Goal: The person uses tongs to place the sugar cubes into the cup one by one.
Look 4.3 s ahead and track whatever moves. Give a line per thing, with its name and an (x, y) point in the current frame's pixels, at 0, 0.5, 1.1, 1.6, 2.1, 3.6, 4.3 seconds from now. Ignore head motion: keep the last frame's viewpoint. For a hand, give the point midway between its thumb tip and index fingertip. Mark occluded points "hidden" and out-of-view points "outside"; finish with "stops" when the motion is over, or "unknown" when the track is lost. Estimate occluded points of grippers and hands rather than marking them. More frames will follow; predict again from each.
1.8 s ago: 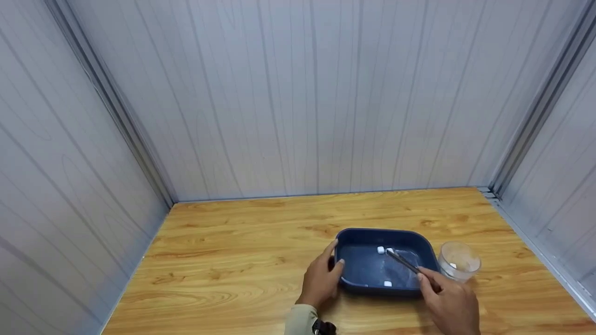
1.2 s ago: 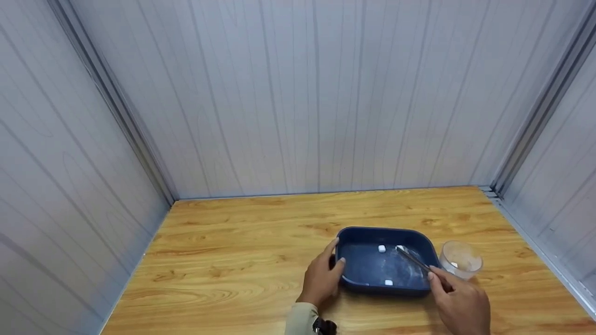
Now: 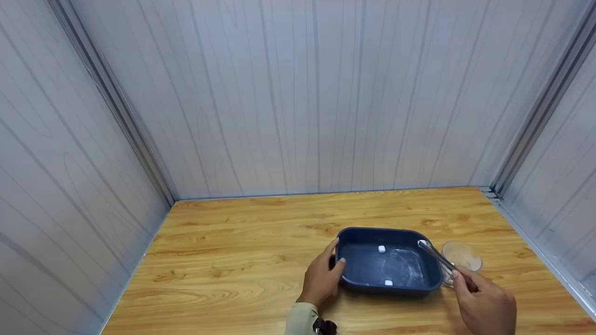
metal tongs: (444, 262) (460, 263) (475, 273) (476, 275) (473, 272) (437, 274) (421, 279)
white sugar cube: (422, 243) (437, 242) (452, 252) (453, 256) hidden hidden hidden
right hand: (453, 268) (469, 269) (487, 277) (487, 279) (486, 277) (446, 277) (429, 273)

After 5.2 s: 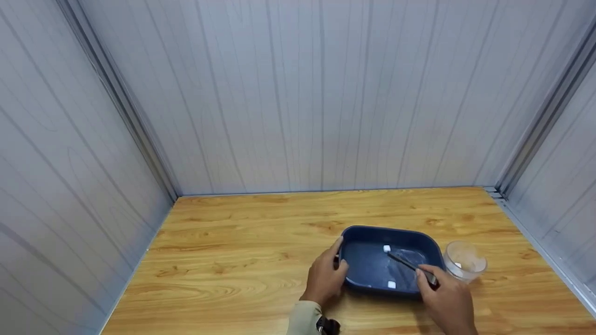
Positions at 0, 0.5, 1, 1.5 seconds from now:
right hand: (416, 268) (407, 267) (403, 265) (401, 265)

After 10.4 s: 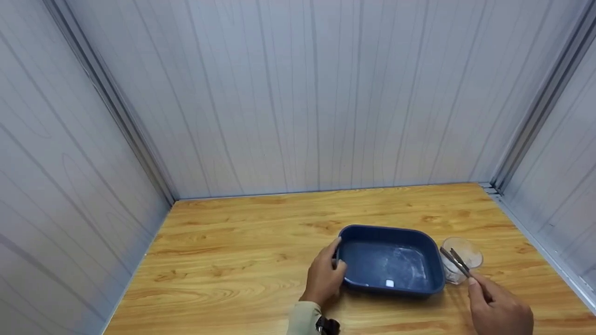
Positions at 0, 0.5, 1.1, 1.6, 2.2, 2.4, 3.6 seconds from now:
metal tongs: (465, 271) (451, 268) (434, 269) (421, 277) (409, 288) (408, 288) (403, 288)
right hand: (470, 274) (457, 273) (439, 274) (425, 278) (410, 284) (407, 285) (396, 284)

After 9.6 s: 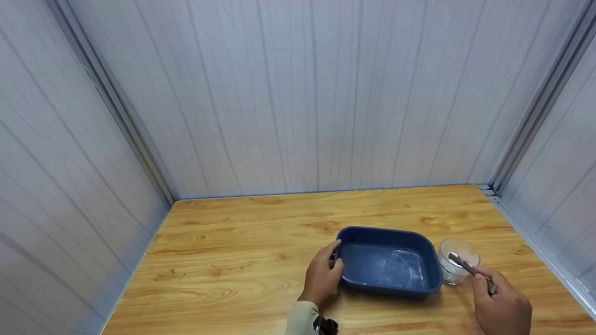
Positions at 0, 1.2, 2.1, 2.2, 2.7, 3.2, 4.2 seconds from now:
metal tongs: (471, 271) (466, 272) (428, 285) (423, 288) (413, 302) (406, 311) (392, 318)
right hand: (476, 269) (472, 273) (438, 284) (435, 288) (422, 300) (412, 310) (397, 323)

